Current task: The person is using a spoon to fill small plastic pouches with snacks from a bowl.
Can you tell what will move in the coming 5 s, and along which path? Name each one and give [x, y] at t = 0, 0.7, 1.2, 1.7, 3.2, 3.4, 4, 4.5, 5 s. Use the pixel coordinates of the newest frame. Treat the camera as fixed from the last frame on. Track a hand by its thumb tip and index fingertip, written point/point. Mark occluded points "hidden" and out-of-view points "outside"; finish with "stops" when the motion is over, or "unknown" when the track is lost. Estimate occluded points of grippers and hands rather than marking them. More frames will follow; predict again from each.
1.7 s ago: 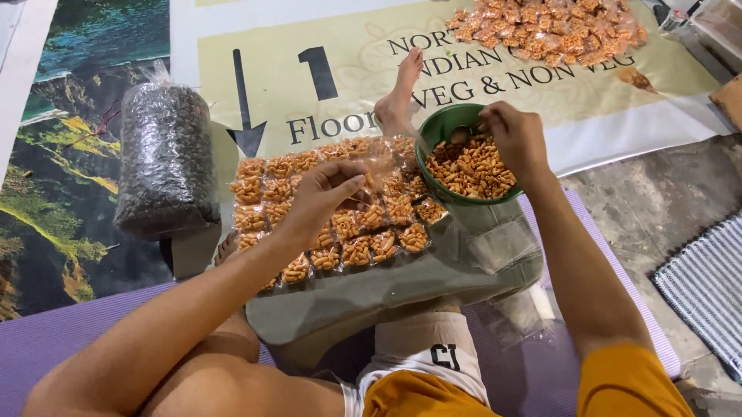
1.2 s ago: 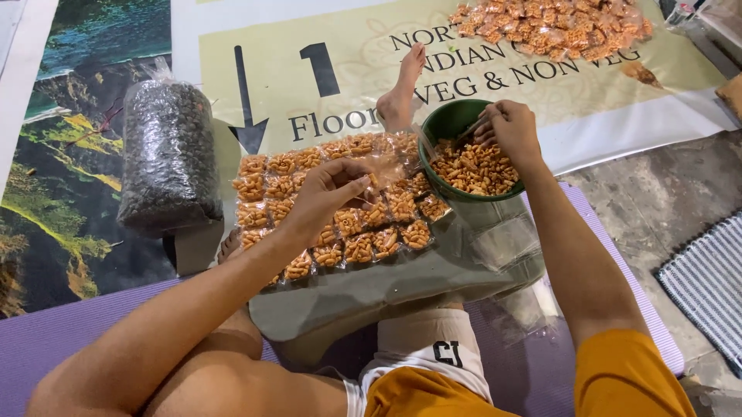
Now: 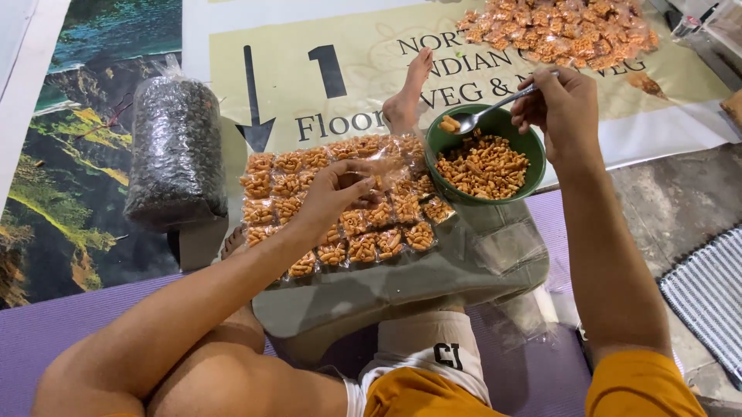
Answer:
metal spoon: [499, 105] [441, 139] [415, 153] [406, 163] [483, 144] [472, 153] [481, 148] [490, 133] [451, 158]
small clear plastic snack pouch: [387, 173] [385, 184] [387, 192] [385, 196] [401, 209] [400, 211] [400, 206] [405, 211] [404, 210]
left hand: [369, 185]/[372, 171] [374, 188]/[378, 175] [383, 195]/[379, 184] [387, 206]/[389, 189] [392, 225]/[397, 215] [393, 228]/[397, 216] [391, 222]/[395, 209] [399, 226]/[401, 210] [400, 227]/[405, 207]
right hand: [540, 72]/[527, 86] [476, 98]/[461, 116] [442, 126]/[428, 135] [435, 137]/[423, 144] [498, 126]/[486, 142] [500, 128]/[486, 142] [513, 122]/[499, 135] [536, 94]/[517, 109] [484, 122]/[469, 138]

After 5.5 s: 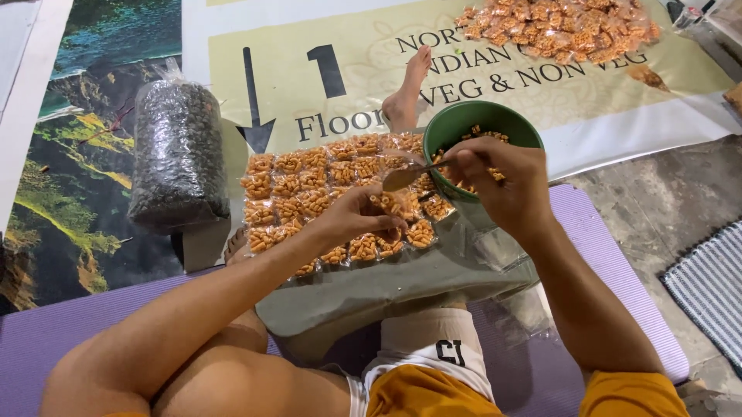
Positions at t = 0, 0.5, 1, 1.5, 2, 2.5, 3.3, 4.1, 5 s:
metal spoon: [427, 169] [412, 179] [420, 172] [413, 179] [416, 178] [502, 112] [475, 141] [482, 143] [491, 128]
left hand: [397, 223]/[403, 205] [396, 224]/[405, 202] [396, 210]/[405, 200] [396, 217]/[405, 203] [398, 217]/[404, 208] [393, 211]/[400, 206] [389, 224]/[393, 209] [391, 235]/[396, 225] [391, 234]/[398, 215]
right hand: [458, 151]/[445, 156] [434, 163]/[423, 168] [456, 134]/[443, 154] [433, 150]/[424, 167] [443, 151]/[432, 165] [572, 91]/[550, 97] [489, 117]/[480, 132] [509, 112]/[496, 128] [527, 94]/[513, 109]

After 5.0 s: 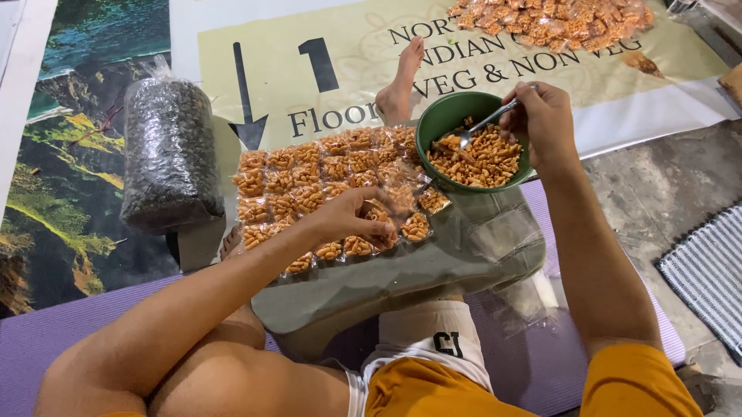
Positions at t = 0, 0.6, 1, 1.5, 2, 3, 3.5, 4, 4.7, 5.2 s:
metal spoon: [487, 120] [413, 165] [414, 171] [419, 167] [417, 171] [462, 137] [467, 140] [479, 132] [464, 146] [479, 132]
left hand: [388, 229]/[395, 210] [389, 226]/[395, 200] [391, 221]/[394, 201] [389, 208]/[392, 201] [387, 199]/[396, 199] [385, 204]/[388, 196] stops
right hand: [523, 84]/[509, 101] [438, 133]/[430, 143] [442, 141]/[430, 156] [452, 132]/[441, 149] [447, 131]/[434, 151] [471, 110]/[465, 124] [490, 107]/[479, 123] [507, 99]/[492, 115] [486, 112]/[478, 128] [516, 91]/[503, 109]

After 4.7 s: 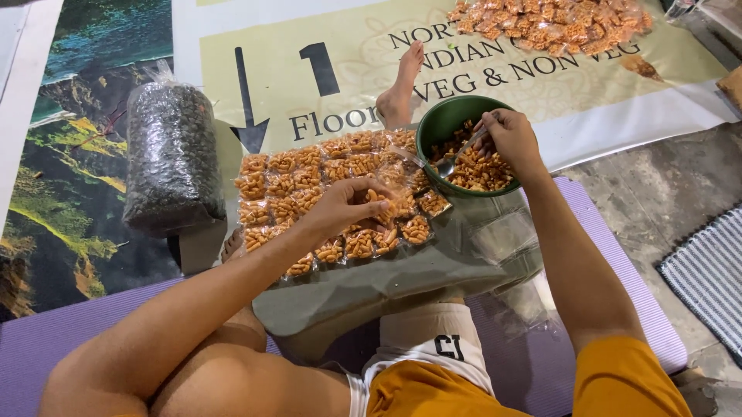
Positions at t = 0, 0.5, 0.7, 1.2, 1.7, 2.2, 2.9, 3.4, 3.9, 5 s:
metal spoon: [465, 147] [479, 133] [477, 117] [438, 140] [482, 131] [473, 149] [490, 135] [468, 119] [428, 143] [414, 157]
left hand: [386, 206]/[388, 199] [388, 209]/[391, 198] [386, 212]/[392, 200] [390, 212]/[395, 190] [383, 200]/[387, 175] [383, 203]/[387, 184] [384, 209]/[389, 190] [388, 217]/[397, 195] [388, 210]/[393, 187] [382, 188]/[393, 180]
right hand: [486, 113]/[478, 129] [516, 92]/[503, 110] [520, 72]/[505, 88] [475, 109]/[459, 118] [505, 101]/[496, 115] [493, 115]/[483, 135] [523, 102]/[506, 119] [504, 77]/[489, 93] [475, 113]/[455, 124] [449, 124]/[432, 141]

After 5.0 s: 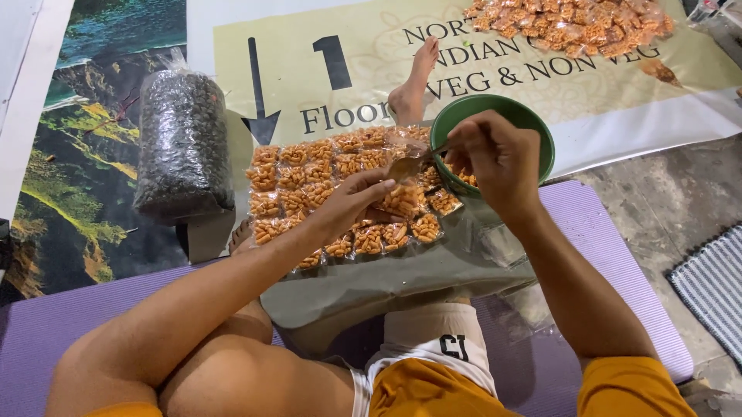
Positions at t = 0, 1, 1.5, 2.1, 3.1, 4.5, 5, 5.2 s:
metal spoon: [430, 155] [431, 161] [433, 159] [431, 163] [488, 162] [537, 110] [493, 119] [484, 129]
left hand: [394, 185]/[405, 178] [398, 194]/[403, 185] [399, 195]/[401, 187] [396, 198]/[398, 190] [393, 193]/[395, 190] [401, 197]/[408, 188] stops
right hand: [467, 123]/[449, 140] [469, 122]/[452, 143] [475, 121]/[454, 141] [458, 120]/[442, 143] [513, 131]/[503, 147] [610, 68]/[582, 88] [547, 73]/[529, 96] [540, 82]/[514, 106]

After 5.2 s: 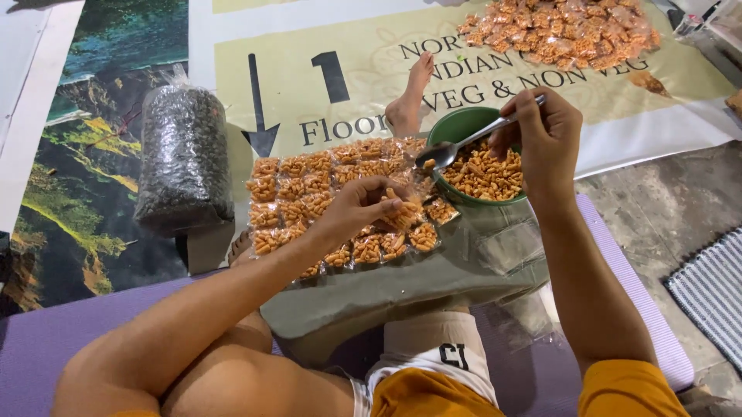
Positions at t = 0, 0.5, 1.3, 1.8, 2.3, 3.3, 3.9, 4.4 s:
metal spoon: [477, 137] [447, 159] [438, 168] [442, 166] [491, 153] [491, 157] [485, 164] [478, 163]
small clear plastic snack pouch: [401, 207] [400, 207] [399, 204] [399, 202] [392, 193] [393, 201] stops
left hand: [402, 203]/[408, 195] [399, 203]/[404, 188] [399, 206]/[403, 190] [400, 206]/[404, 192] [390, 200]/[394, 182] [391, 202]/[394, 186] stops
right hand: [529, 91]/[505, 114] [491, 132]/[471, 145] [472, 150]/[455, 159] [485, 143]/[467, 156] [517, 130]/[505, 140] [529, 126]/[514, 142] [508, 135]/[496, 151] [499, 136]/[489, 151]

